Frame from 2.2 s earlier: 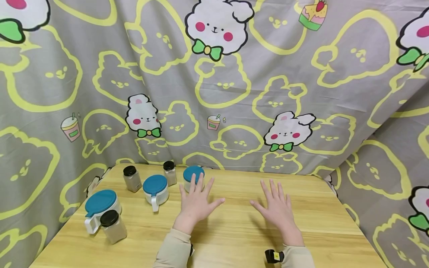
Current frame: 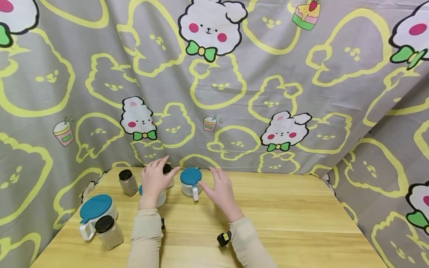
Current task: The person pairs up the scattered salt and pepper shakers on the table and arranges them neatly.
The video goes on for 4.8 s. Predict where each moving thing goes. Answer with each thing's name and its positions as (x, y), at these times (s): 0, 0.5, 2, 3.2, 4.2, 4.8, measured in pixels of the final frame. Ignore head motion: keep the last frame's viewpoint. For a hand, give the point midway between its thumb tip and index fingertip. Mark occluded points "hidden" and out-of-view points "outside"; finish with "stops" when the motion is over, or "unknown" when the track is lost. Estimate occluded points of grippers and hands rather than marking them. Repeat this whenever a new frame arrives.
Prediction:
white seasoning pot with blue lid: (191, 182) (191, 182) (190, 181) (190, 181) (197, 179) (207, 180)
glass shaker with black cap: (168, 175) (168, 175) (170, 176) (170, 176) (173, 173) (180, 173)
left hand: (173, 163) (169, 166) (168, 173) (168, 175) (171, 170) (178, 169)
right hand: (204, 176) (196, 175) (191, 177) (190, 178) (198, 176) (207, 177)

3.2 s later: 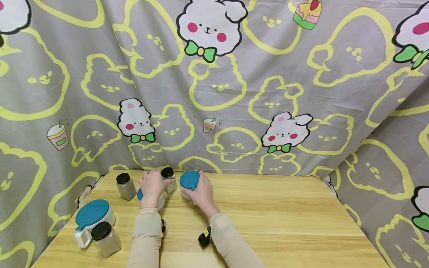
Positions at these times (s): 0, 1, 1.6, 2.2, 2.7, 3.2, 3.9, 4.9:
white seasoning pot with blue lid: (190, 184) (197, 182) (207, 183) (215, 183) (222, 183) (231, 184) (244, 185) (256, 188)
glass shaker with black cap: (169, 179) (172, 176) (179, 176) (185, 176) (189, 177) (196, 178) (207, 180) (223, 187)
left hand: (167, 178) (170, 173) (177, 172) (182, 172) (188, 173) (195, 174) (207, 177) (224, 185)
right hand: (190, 181) (197, 179) (207, 179) (215, 179) (222, 180) (231, 181) (245, 182) (257, 185)

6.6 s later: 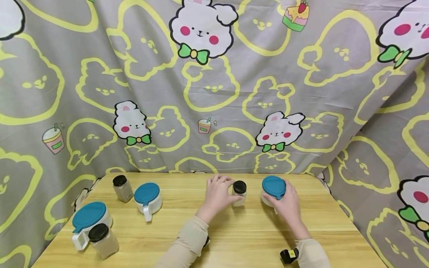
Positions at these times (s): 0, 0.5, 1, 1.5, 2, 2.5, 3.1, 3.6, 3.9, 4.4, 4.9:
white seasoning pot with blue lid: (273, 191) (281, 192) (286, 191) (290, 191) (295, 190) (301, 191) (309, 192) (311, 193) stops
glass shaker with black cap: (239, 193) (246, 192) (253, 191) (260, 192) (268, 191) (275, 191) (283, 191) (287, 192) (289, 193) stops
left hand: (240, 191) (248, 190) (255, 189) (262, 189) (270, 189) (278, 189) (287, 189) (290, 190) (292, 190) stops
right hand: (276, 188) (283, 189) (290, 188) (293, 188) (298, 188) (305, 188) (312, 189) (315, 191) stops

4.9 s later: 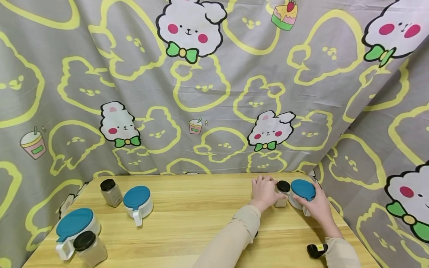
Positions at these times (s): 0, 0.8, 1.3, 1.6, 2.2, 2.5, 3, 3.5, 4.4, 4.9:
left hand: (285, 191) (286, 192) (285, 192) (285, 189) (281, 187) (278, 186) (268, 186) (257, 190) (238, 198) (226, 201)
right hand: (307, 190) (305, 191) (306, 190) (308, 189) (310, 184) (309, 183) (303, 184) (296, 185) (273, 189) (260, 188)

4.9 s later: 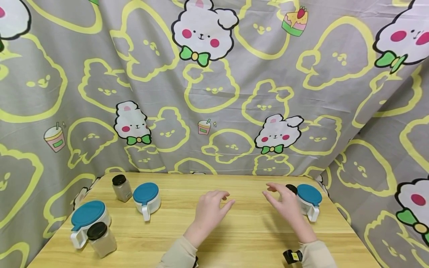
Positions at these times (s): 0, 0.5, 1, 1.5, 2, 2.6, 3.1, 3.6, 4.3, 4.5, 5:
left hand: (233, 200) (220, 202) (206, 204) (194, 207) (180, 210) (164, 200) (148, 194) (137, 190) (116, 201) (113, 208) (102, 222)
right hand: (266, 190) (253, 190) (236, 191) (220, 193) (206, 196) (188, 196) (173, 199) (164, 200) (147, 197) (147, 196) (144, 194)

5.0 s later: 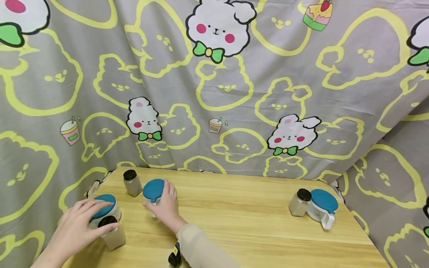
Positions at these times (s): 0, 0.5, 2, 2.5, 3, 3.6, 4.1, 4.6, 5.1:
white seasoning pot with blue lid: (156, 194) (155, 194) (155, 194) (157, 194) (161, 193) (168, 192) (174, 190) (179, 190) (185, 189)
glass shaker with black cap: (112, 232) (112, 233) (113, 232) (115, 231) (119, 227) (127, 222) (134, 217) (141, 213) (147, 208)
left hand: (113, 217) (113, 228) (111, 233) (114, 233) (117, 228) (126, 221) (133, 215) (139, 209) (145, 204)
right hand: (153, 191) (154, 191) (155, 191) (155, 191) (160, 191) (167, 188) (173, 187) (178, 187) (185, 186)

